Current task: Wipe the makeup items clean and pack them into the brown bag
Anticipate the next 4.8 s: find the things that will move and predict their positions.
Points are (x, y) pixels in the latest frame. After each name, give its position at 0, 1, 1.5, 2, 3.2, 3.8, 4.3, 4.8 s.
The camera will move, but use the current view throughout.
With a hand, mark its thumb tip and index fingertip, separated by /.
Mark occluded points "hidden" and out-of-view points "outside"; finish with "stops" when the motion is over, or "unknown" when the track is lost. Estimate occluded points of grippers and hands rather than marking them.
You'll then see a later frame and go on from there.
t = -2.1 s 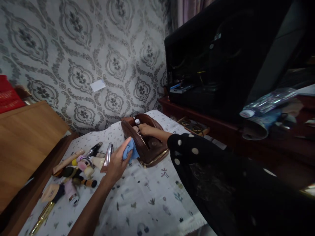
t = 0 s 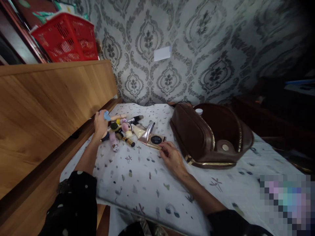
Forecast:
blue cleaning cloth: (106, 116) (102, 125) (102, 128) (140, 134) (156, 138) (153, 152) (151, 143) (160, 141)
cream jar with navy lid: (105, 136) (104, 135) (106, 136) (149, 144) (171, 144) (169, 145) (171, 146) (171, 148)
left hand: (104, 120)/(107, 111) (106, 126)/(104, 127) (105, 127)/(103, 128) (144, 132)/(143, 132) (162, 140)/(161, 137) (159, 138)/(157, 144) (159, 139)/(155, 138) (168, 151)/(165, 137)
right hand: (161, 150)/(157, 148) (161, 149)/(156, 148) (162, 151)/(157, 149) (150, 157)/(153, 142) (161, 147)/(163, 138) (159, 150)/(166, 134) (160, 151)/(165, 137) (161, 151)/(163, 139)

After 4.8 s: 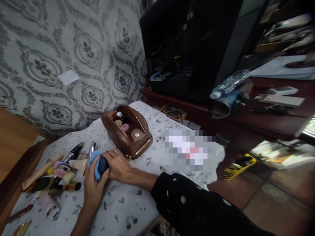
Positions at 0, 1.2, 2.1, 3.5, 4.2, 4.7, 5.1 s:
blue cleaning cloth: (94, 164) (93, 166) (88, 164) (117, 139) stops
cream jar with navy lid: (102, 165) (101, 162) (102, 154) (112, 118) stops
left hand: (105, 168)/(99, 156) (93, 164)/(94, 156) (99, 164)/(90, 154) (114, 149)/(124, 135) stops
right hand: (103, 171)/(100, 158) (94, 174)/(99, 158) (95, 161)/(101, 151) (114, 123)/(113, 118) (116, 121)/(114, 113) (114, 115)/(112, 115) (116, 119)/(112, 113)

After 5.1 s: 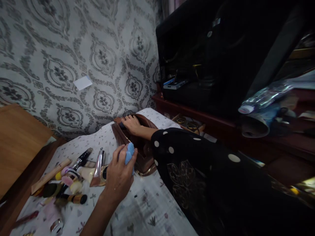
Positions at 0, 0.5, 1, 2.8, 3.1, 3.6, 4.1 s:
blue cleaning cloth: (129, 153) (130, 153) (128, 153) (127, 155) (127, 156) (129, 153) (96, 167)
cream jar with navy lid: (123, 125) hidden hidden (128, 132) (131, 132) (132, 132) (123, 136)
left hand: (126, 163)/(136, 150) (125, 164)/(136, 149) (124, 164)/(136, 149) (125, 165)/(135, 150) (124, 166)/(135, 150) (126, 165)/(136, 149) (96, 182)/(102, 165)
right hand: (126, 127)/(123, 121) (126, 130)/(120, 124) (126, 129)/(122, 127) (129, 132)/(126, 129) (127, 128)/(124, 126) (135, 137)/(131, 138) (133, 160)/(128, 146)

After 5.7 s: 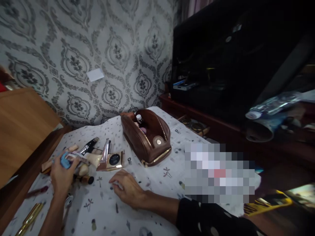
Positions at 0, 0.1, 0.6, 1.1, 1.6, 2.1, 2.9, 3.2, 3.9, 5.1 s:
blue cleaning cloth: (65, 161) (68, 162) (106, 171) (109, 170) (108, 170) (110, 168) (107, 170) (112, 169) (108, 171) (105, 170)
small clear jar with pink lid: (72, 159) (75, 158) (118, 170) (122, 172) (121, 170) (112, 175) (121, 175) (126, 171) (122, 181) (120, 172)
left hand: (77, 156)/(66, 152) (80, 156)/(69, 151) (114, 170)/(111, 159) (113, 173)/(118, 169) (118, 179)/(116, 162) (117, 177)/(115, 160) (111, 175)/(113, 166) (115, 177)/(119, 168) (113, 177)/(114, 162) (113, 174)/(108, 156)
right hand: (114, 187)/(108, 185) (113, 185)/(108, 178) (108, 187)/(111, 160) (109, 191)/(112, 161) (111, 181)/(113, 167) (117, 165)/(113, 169) (119, 164)/(116, 166) (121, 158)/(118, 167) (114, 174)/(112, 169) (117, 175)/(113, 162)

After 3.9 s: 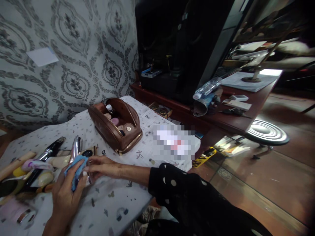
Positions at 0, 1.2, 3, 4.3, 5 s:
blue cleaning cloth: (77, 169) (74, 169) hidden (64, 174) (69, 190)
small clear jar with pink lid: (88, 174) (85, 166) (87, 160) (85, 165) (87, 160)
left hand: (84, 173)/(83, 159) (85, 171)/(76, 154) unknown
right hand: (81, 171)/(82, 166) (84, 170)/(82, 158) (83, 172)/(88, 153) (85, 174)/(92, 152) (84, 168)/(93, 149)

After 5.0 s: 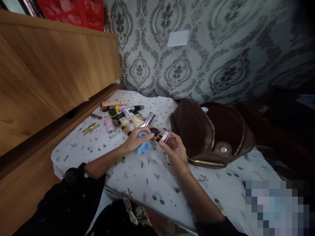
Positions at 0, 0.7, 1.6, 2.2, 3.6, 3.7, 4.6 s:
blue cleaning cloth: (143, 144) (147, 146) (147, 145) (147, 136) (151, 140) (151, 140) (151, 136)
small clear jar with pink lid: (164, 137) (160, 139) (159, 145) (158, 140) (160, 143) (162, 139) (155, 145)
left hand: (154, 134)/(151, 139) (156, 146)/(159, 131) (157, 157)/(161, 131) (153, 134)/(150, 126) (156, 145)/(164, 138) (156, 145)/(165, 141) (152, 139)/(160, 134)
right hand: (160, 141)/(168, 133) (163, 139)/(160, 135) (164, 139)/(155, 141) (161, 139)/(158, 137) (164, 138)/(162, 136) (167, 137)/(164, 136) (159, 142)/(157, 137)

